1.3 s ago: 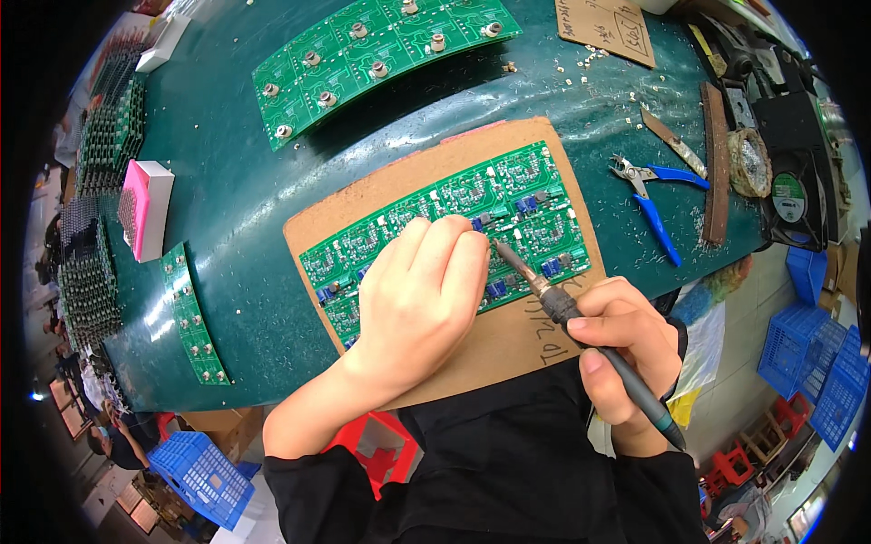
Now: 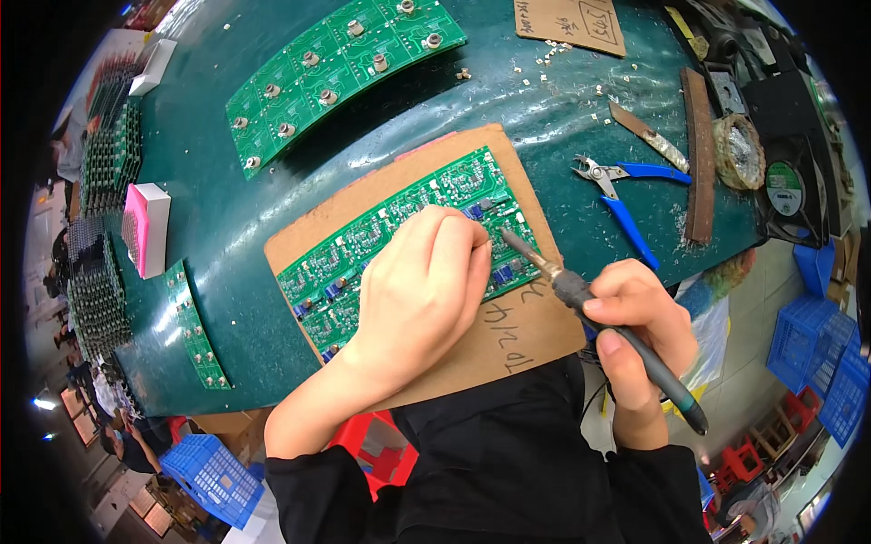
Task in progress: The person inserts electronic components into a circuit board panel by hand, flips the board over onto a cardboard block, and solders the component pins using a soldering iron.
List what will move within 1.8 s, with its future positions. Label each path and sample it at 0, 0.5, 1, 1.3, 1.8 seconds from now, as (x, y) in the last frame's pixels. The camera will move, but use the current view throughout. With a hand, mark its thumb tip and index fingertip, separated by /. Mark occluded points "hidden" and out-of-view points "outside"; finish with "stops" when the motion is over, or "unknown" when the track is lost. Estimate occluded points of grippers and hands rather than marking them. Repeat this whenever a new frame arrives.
green circuit board panel with blue components: (408, 254) (410, 256) (406, 261) (397, 267) (359, 287)
soldering iron with dark handle: (603, 317) (637, 275) (714, 196) (719, 240) (626, 292)
left hand: (475, 246)/(474, 240) (472, 247)/(467, 239) (474, 246)/(472, 236) (461, 252)/(459, 236) (263, 314)/(244, 303)
right hand: (598, 338)/(594, 307) (644, 303)/(624, 267) (731, 220)/(714, 192) (689, 237)/(691, 214) (527, 316)/(576, 279)

